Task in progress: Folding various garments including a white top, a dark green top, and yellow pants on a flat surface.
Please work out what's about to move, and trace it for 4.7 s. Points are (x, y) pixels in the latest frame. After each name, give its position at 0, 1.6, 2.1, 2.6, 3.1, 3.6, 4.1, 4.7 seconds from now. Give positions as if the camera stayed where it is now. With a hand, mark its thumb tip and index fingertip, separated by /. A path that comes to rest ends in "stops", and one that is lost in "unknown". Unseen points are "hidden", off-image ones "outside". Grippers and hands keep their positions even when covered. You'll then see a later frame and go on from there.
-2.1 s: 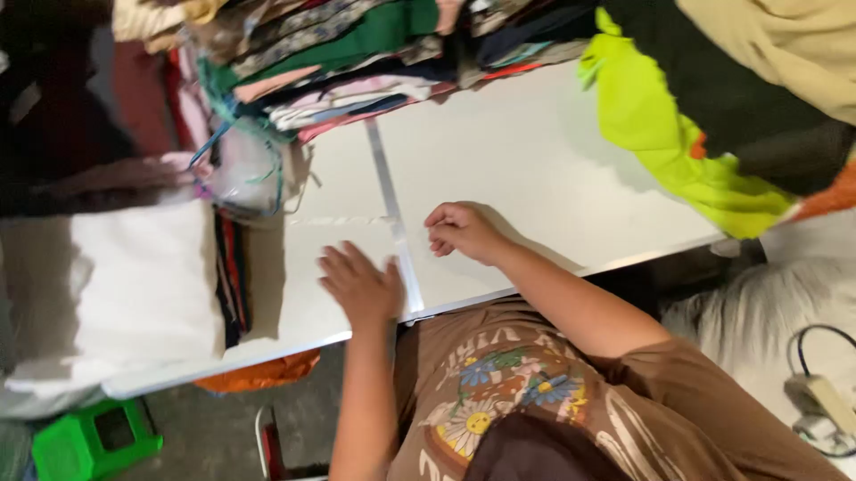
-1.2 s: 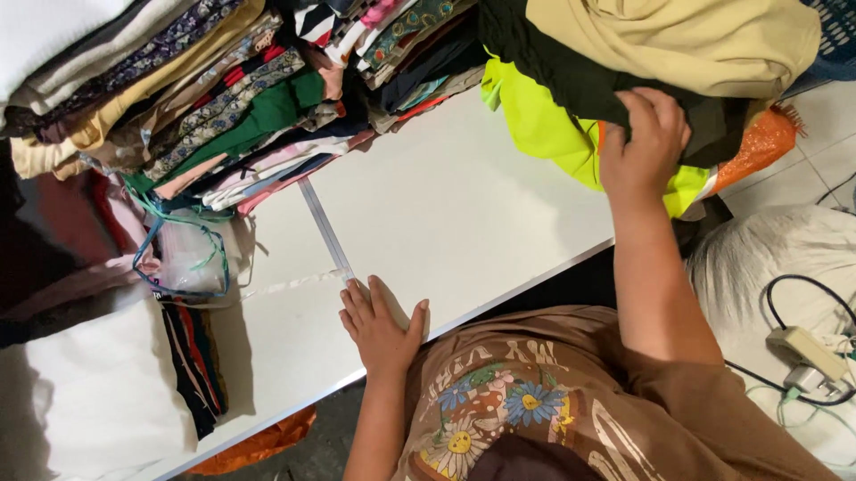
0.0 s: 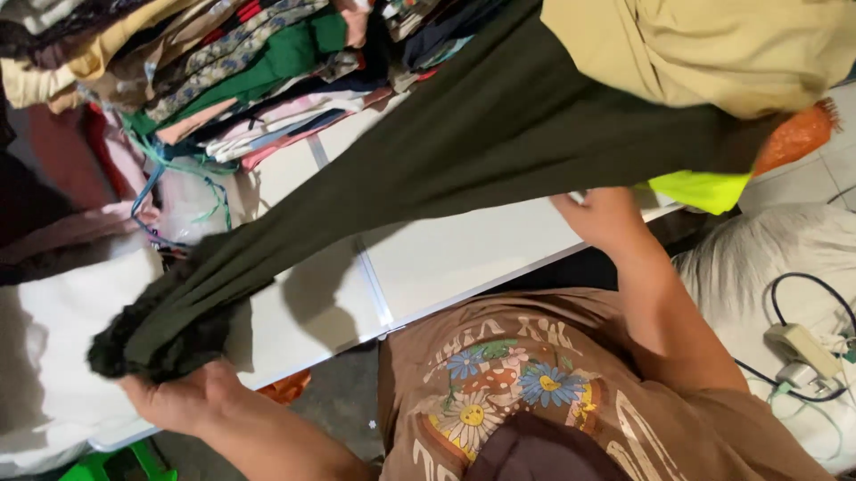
dark green long-sleeve top: (448, 154) hidden (314, 223) (319, 217) (357, 224) (468, 166) (482, 179) (414, 188)
pale yellow garment with straps: (695, 51) (672, 68) (686, 47) (706, 16) (578, 77) stops
right hand: (554, 187)/(555, 159) (580, 111)/(590, 63) unknown

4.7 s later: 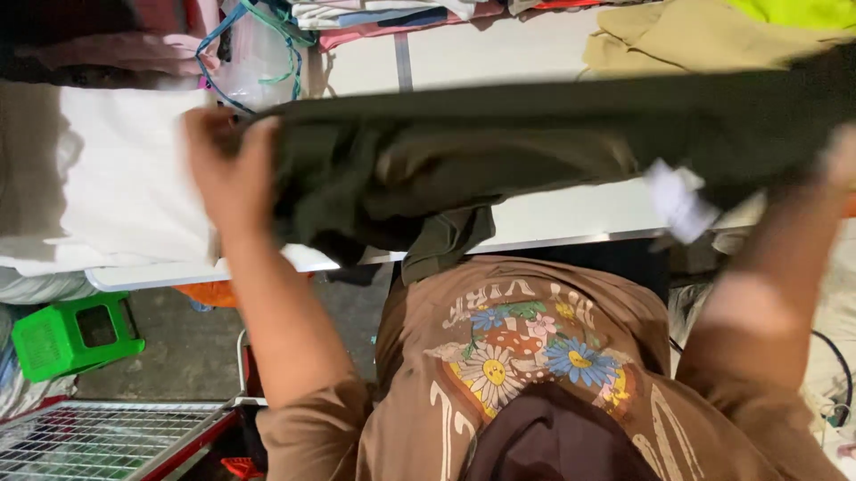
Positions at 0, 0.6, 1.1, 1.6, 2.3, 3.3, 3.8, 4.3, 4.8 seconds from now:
dark green long-sleeve top: (495, 147) (501, 163) (507, 179) (511, 168) (510, 164) (752, 88) (557, 131) (492, 176) (477, 169)
left hand: (270, 123)/(230, 119) (442, 241)/(410, 186) (419, 131)/(395, 105) (352, 119)/(334, 118) (376, 172)/(364, 95) unknown
right hand: (768, 126)/(801, 83) (606, 182)/(628, 144) (578, 136)/(597, 106) (671, 112)/(682, 92) (712, 161)/(743, 99) outside (490, 266)/(475, 234) (585, 158)/(603, 125) (596, 147)/(608, 110)

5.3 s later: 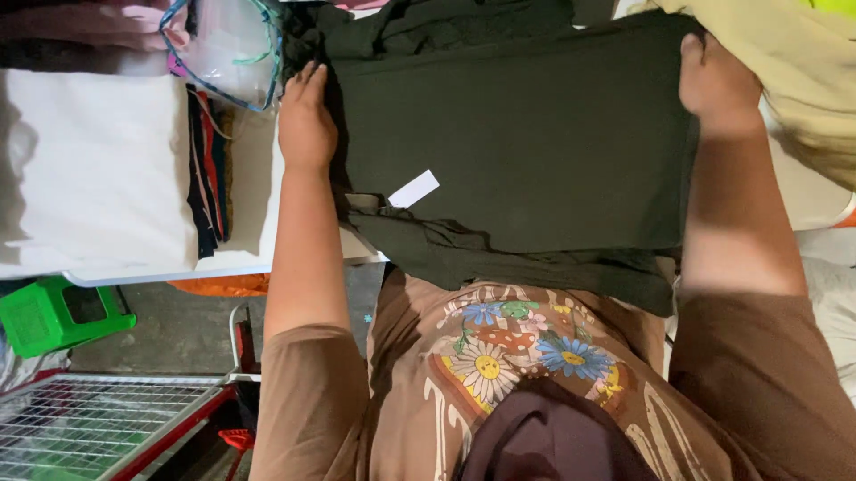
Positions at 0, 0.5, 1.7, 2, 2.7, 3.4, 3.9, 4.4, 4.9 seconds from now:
dark green long-sleeve top: (508, 147) (490, 146) (456, 156) (453, 159) (463, 170) (443, 189) (438, 184) (468, 162) (482, 166)
left hand: (315, 96)/(320, 66) (250, 89)/(232, 80) (300, 235)/(282, 234) (397, 303)/(389, 275) (324, 260)/(317, 254) (250, 265)/(209, 256) (459, 284)/(413, 193) (412, 216)/(421, 197) (313, 257)/(307, 237)
right hand: (692, 41)/(706, 23) (687, 39)/(696, 27) (569, 132)/(594, 88) (464, 288)/(465, 266) (618, 290)/(625, 243) (625, 318)/(607, 247) (530, 271)/(467, 185) (548, 238)/(524, 177) (553, 210)/(558, 196)

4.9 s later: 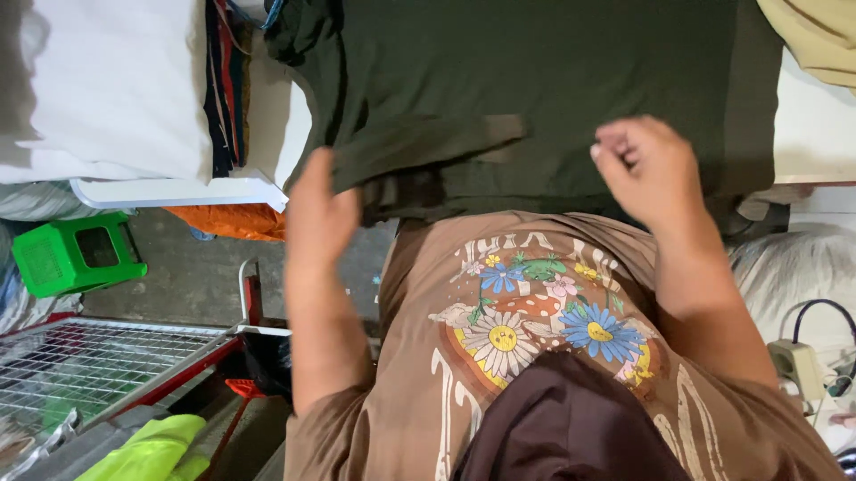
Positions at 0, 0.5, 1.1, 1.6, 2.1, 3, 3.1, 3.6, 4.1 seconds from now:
dark green long-sleeve top: (535, 87) (521, 102) (524, 108) (535, 118) (507, 95) (518, 73) (517, 72) (552, 89) (552, 94)
left hand: (345, 177)/(340, 155) (374, 292)/(363, 257) (366, 283)/(351, 258) (285, 282)/(282, 231) (253, 77)/(208, 47) (271, 151)/(246, 136) (249, 151)/(226, 134) (269, 189)/(257, 169) (443, 135)/(399, 87)
right hand: (603, 145)/(610, 131) (671, 186)/(687, 179) (701, 166)/(704, 151) (710, 227)/(716, 183) unknown

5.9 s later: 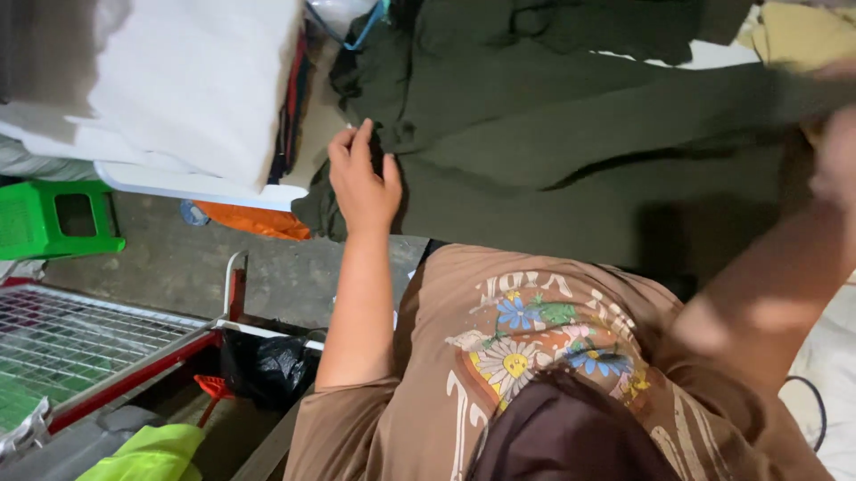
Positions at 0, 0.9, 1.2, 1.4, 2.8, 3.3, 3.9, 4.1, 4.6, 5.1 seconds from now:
dark green long-sleeve top: (548, 147) (584, 155) (598, 160) (594, 155) (575, 145) (580, 157) (601, 147) (597, 178) (574, 183) (571, 182)
left hand: (389, 159)/(370, 128) (379, 196)/(382, 173) (403, 191)/(404, 170) (484, 182)/(484, 161) (390, 55)/(374, 23) (388, 48)/(384, 11) (368, 46)/(373, 22) (361, 123)/(364, 91) (407, 143)/(381, 121) (399, 149)/(381, 130)

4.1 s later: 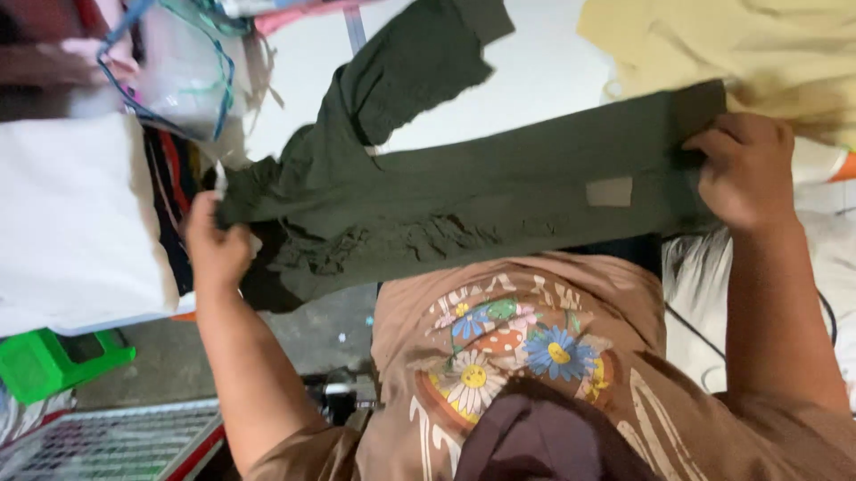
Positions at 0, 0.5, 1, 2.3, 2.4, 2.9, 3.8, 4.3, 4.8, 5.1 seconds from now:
dark green long-sleeve top: (468, 198) (465, 198) (450, 206) (466, 202) (467, 203) (479, 204) (503, 185) (464, 201) (468, 202) (458, 196)
left hand: (237, 221)/(227, 191) (291, 219)/(259, 209) (284, 229)/(260, 218) (293, 211)/(269, 186) (348, 209)/(313, 177) (380, 218)/(321, 169) (481, 216)/(442, 159) (509, 224)/(484, 163) (497, 221)/(478, 170) (483, 228)/(462, 176)
right hand: (716, 160)/(701, 143) (553, 108)/(550, 101) (484, 33)/(481, 21) (605, 158)/(620, 130) (605, 158)/(623, 130) (584, 165)/(613, 125) (725, 132)/(722, 128) (588, 205)/(599, 151) (563, 189)/(582, 140) (634, 156)/(661, 124)

